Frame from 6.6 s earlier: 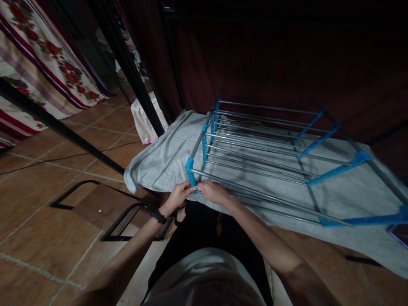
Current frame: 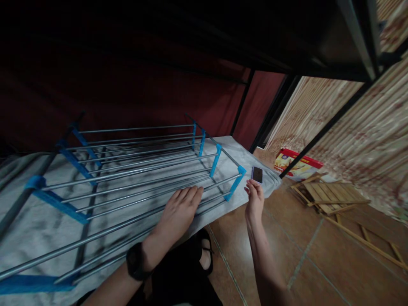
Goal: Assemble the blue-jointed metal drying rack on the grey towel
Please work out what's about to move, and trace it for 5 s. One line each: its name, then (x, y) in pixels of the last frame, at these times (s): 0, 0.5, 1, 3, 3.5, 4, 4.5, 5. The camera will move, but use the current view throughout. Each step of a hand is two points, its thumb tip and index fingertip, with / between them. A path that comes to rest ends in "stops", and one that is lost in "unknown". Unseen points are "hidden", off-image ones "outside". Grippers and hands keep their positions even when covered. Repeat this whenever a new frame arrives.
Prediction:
metal drying rack with blue joints: (150, 178) (152, 177) (151, 178) (156, 182) (159, 183) (153, 186) (147, 183) (148, 179)
left hand: (193, 202)/(203, 191) (227, 183)/(230, 181) (226, 182)/(229, 183) (208, 195)/(208, 196) (209, 194)/(209, 193) (182, 245)/(190, 235) (156, 234)/(161, 223) (168, 197)/(171, 189)
right hand: (251, 185)/(250, 181) (247, 167)/(238, 167) (247, 167)/(237, 168) unknown

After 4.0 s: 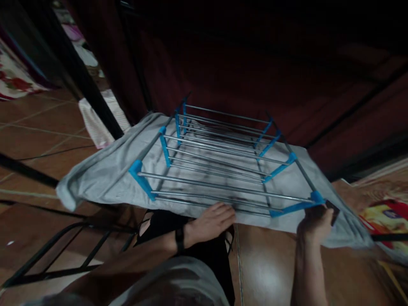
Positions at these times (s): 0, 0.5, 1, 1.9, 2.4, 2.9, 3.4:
metal drying rack with blue joints: (220, 163) (217, 158) (216, 155) (220, 151) stops
left hand: (229, 224)/(236, 221) (210, 201)/(214, 195) (225, 178)/(230, 172) (252, 168)/(258, 166) (256, 168)/(260, 169) (263, 167)/(263, 168) (264, 166)/(265, 166)
right hand: (333, 211)/(316, 205) (291, 219)/(291, 216) (270, 191)/(272, 186) (277, 172)/(278, 166) (279, 171)/(277, 166) (278, 171)/(276, 167) (276, 168)/(275, 166)

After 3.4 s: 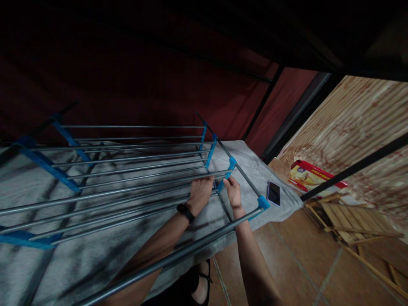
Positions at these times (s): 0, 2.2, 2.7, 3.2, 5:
metal drying rack with blue joints: (154, 181) (153, 181) (153, 181) (153, 181) (164, 186)
left hand: (210, 182)/(212, 181) (201, 196)/(205, 195) (202, 192)/(209, 187) (201, 192)/(209, 187) (207, 192)/(209, 192)

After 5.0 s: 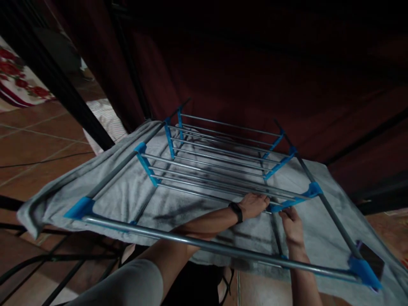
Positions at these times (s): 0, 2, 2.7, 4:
metal drying rack with blue joints: (223, 177) (217, 175) (225, 183) (219, 185)
left hand: (263, 203)/(265, 205) (235, 194)/(241, 191) (214, 200)/(216, 192) (125, 203)/(130, 196)
right hand: (281, 212)/(280, 206) (278, 215)/(279, 208) (234, 202)/(231, 189) (184, 188)/(182, 184)

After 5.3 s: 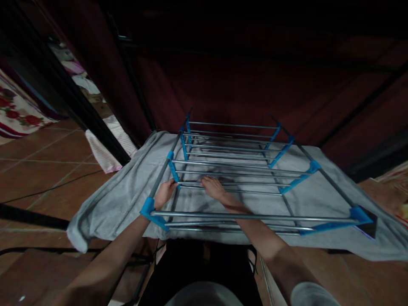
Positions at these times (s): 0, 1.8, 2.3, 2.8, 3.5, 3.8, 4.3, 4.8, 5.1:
thin metal rod: (228, 186) (226, 187) (226, 186) (228, 186) (219, 191) (223, 202) (277, 233) (279, 278) (260, 256)
right hand: (201, 185)/(200, 186) (268, 194)/(264, 188) (290, 186)/(292, 183) unknown

